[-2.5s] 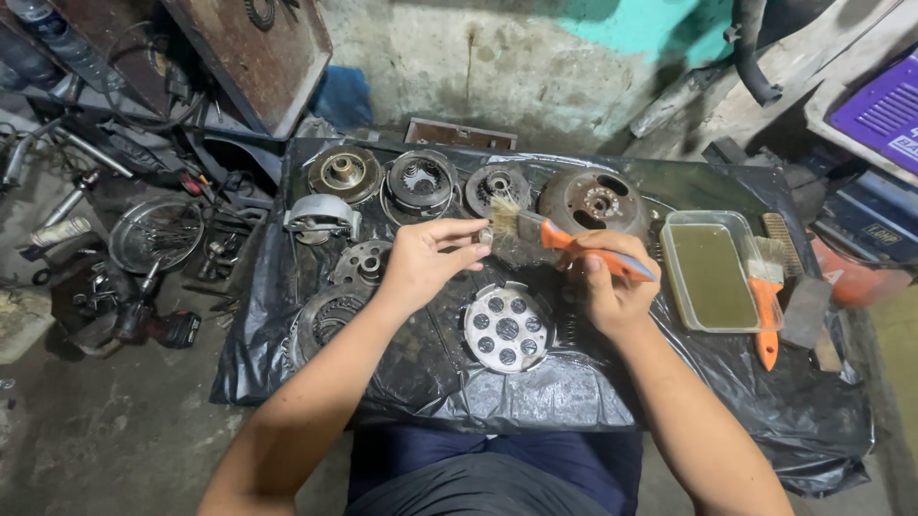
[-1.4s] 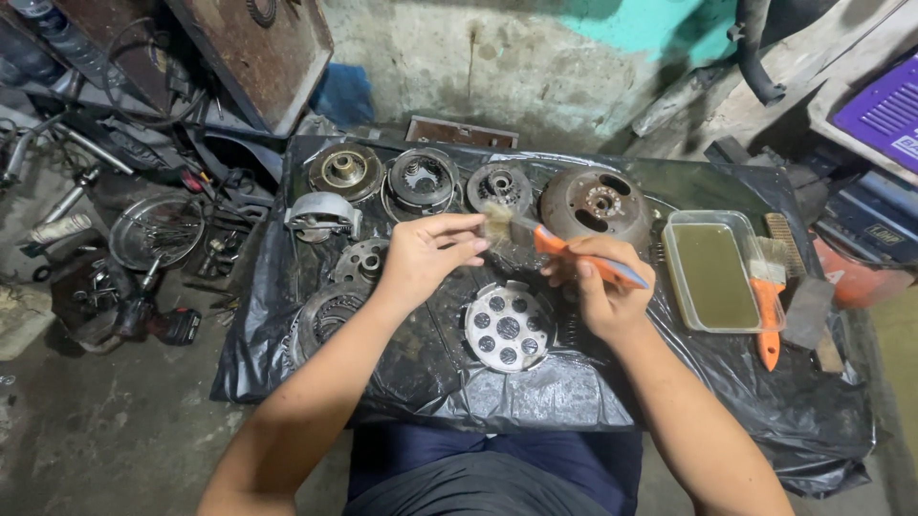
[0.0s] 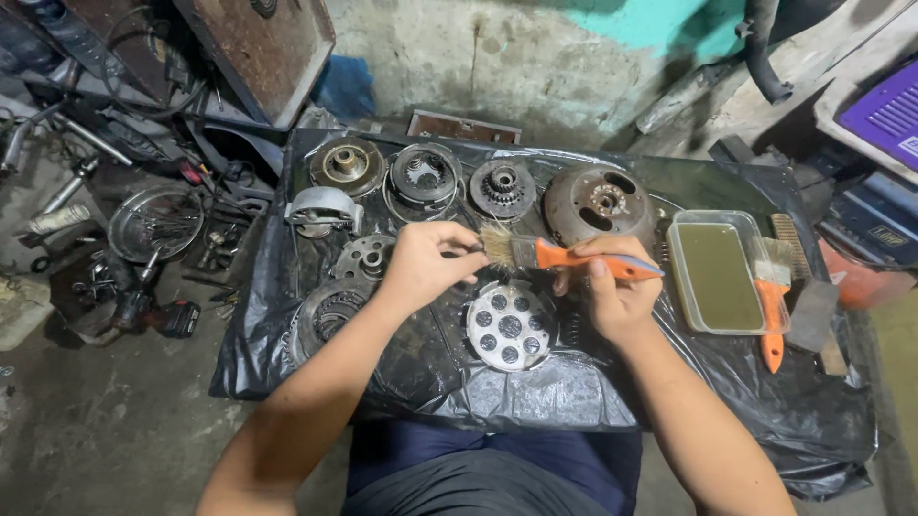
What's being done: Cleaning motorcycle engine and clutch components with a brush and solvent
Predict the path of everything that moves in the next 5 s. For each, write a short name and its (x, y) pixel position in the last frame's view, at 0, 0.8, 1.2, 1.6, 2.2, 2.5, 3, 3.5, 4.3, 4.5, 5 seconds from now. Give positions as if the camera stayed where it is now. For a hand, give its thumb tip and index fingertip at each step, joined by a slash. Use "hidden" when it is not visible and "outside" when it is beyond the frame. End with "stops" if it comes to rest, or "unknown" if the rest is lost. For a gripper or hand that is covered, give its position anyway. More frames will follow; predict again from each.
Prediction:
small metal nut: (482, 248) (484, 233) (482, 231) (481, 229) (486, 228) (481, 228) (483, 228) (485, 228) (487, 229) (482, 230) (480, 232)
left hand: (483, 264)/(482, 246) (480, 237)/(484, 218) (480, 235)/(481, 216) (478, 232)/(479, 215) (479, 232)/(483, 212) (477, 233)/(478, 212) (483, 237)/(475, 203) (484, 237)/(475, 198) (482, 237)/(482, 214) stops

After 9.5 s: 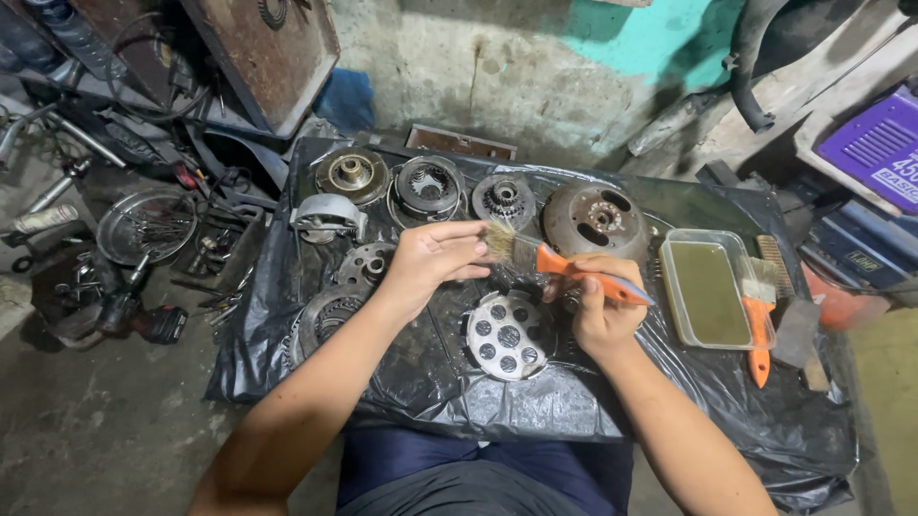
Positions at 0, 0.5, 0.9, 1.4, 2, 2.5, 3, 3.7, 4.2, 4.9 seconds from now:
right hand: (585, 272)/(579, 266) (582, 277)/(575, 271) (580, 281)/(580, 272) (578, 279)/(577, 270) (581, 277)/(582, 268) (584, 285)/(581, 271) (589, 281)/(585, 269) (570, 285)/(571, 276) stops

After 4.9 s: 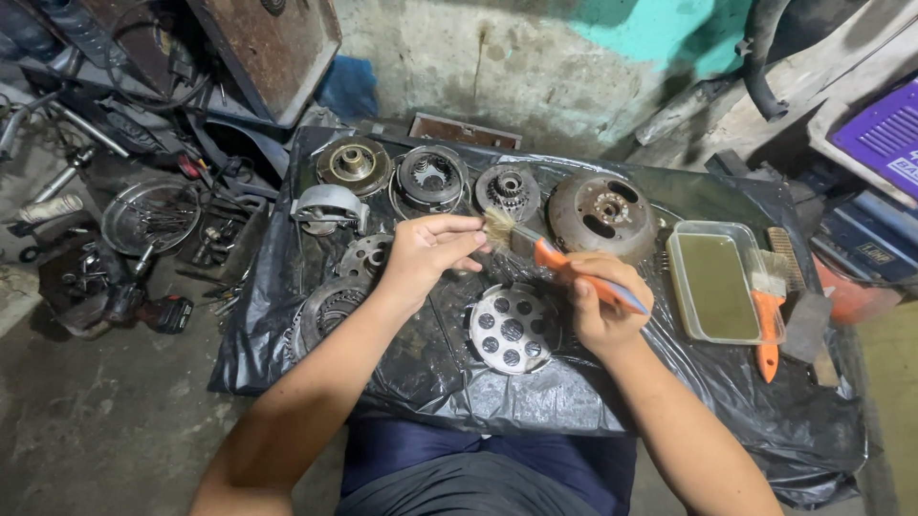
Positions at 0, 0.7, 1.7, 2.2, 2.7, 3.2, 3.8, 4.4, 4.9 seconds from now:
right hand: (579, 275)/(576, 265) (582, 277)/(582, 265) (576, 277)/(577, 268) (583, 276)/(582, 266) (585, 281)/(579, 270) (593, 286)/(580, 271) (586, 284)/(578, 273) (600, 284)/(589, 273) (598, 277)/(590, 268)

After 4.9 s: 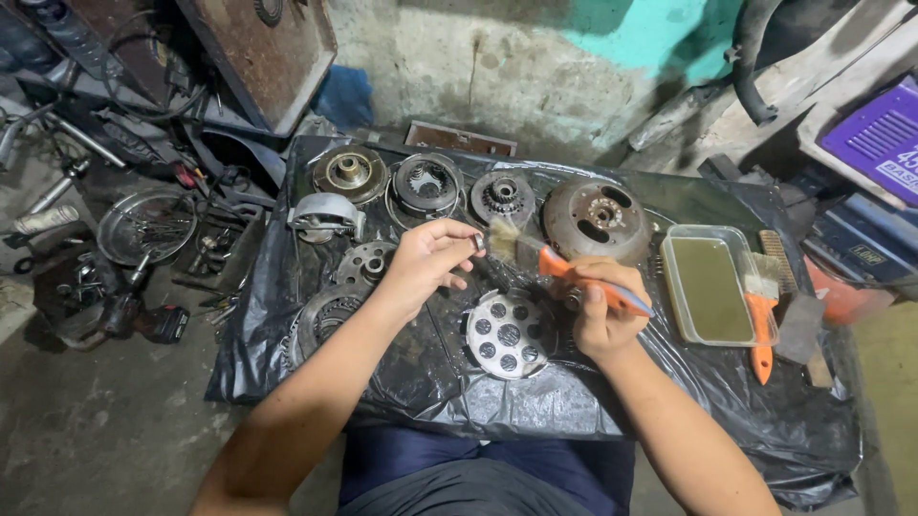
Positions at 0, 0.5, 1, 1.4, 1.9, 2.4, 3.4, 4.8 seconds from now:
orange-handled paintbrush: (562, 267) (567, 263) (551, 271) (556, 267) (570, 260) (573, 247) (564, 258) (557, 265)
left hand: (476, 243)/(480, 235) (481, 245)/(481, 239) (477, 243)/(474, 236) (483, 240)/(477, 236) (478, 235)/(475, 212) (483, 244)/(489, 226) (480, 239)/(480, 217) (482, 243)/(480, 220)
right hand: (593, 281)/(585, 271) (605, 273)/(595, 269) (572, 285)/(565, 277) (579, 279)/(571, 272) (613, 264)/(595, 258) (602, 248)/(591, 246) (584, 272)/(591, 266) (577, 279)/(580, 273)

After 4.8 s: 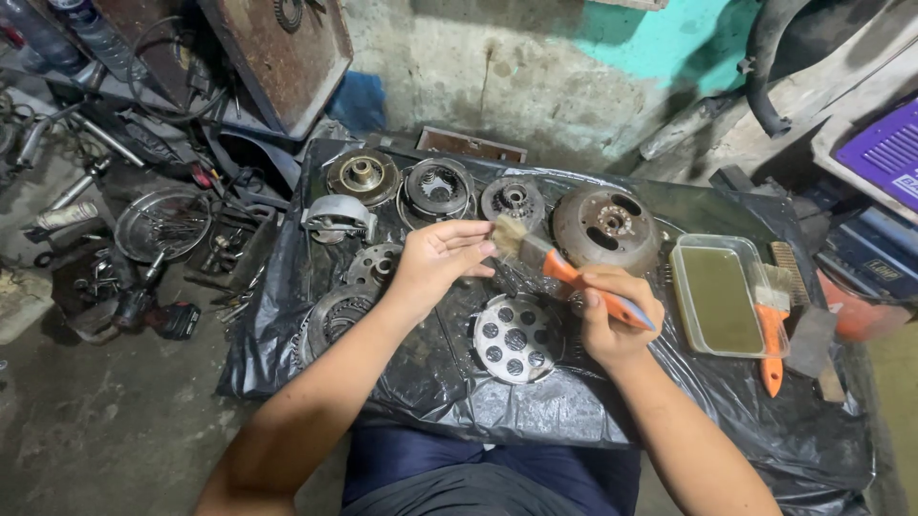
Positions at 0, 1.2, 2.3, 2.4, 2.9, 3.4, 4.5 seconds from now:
orange-handled paintbrush: (567, 271) (551, 275) (565, 276) (563, 273) (564, 270) (582, 276) (578, 304)
small metal nut: (492, 236) (490, 235) (485, 239) (485, 239) (487, 246) (492, 257) (508, 299)
left hand: (493, 247)/(491, 224) (492, 245)/(486, 222) (481, 240)/(486, 229) (481, 241)/(484, 230) (485, 246)/(488, 234) (484, 259)/(494, 250) (500, 294)/(506, 277)
right hand: (586, 285)/(589, 279) (560, 294)/(562, 287) (584, 296)/(584, 283) (581, 290)/(582, 278) (585, 282)/(587, 276) (619, 282)/(612, 281) (606, 296)/(599, 305)

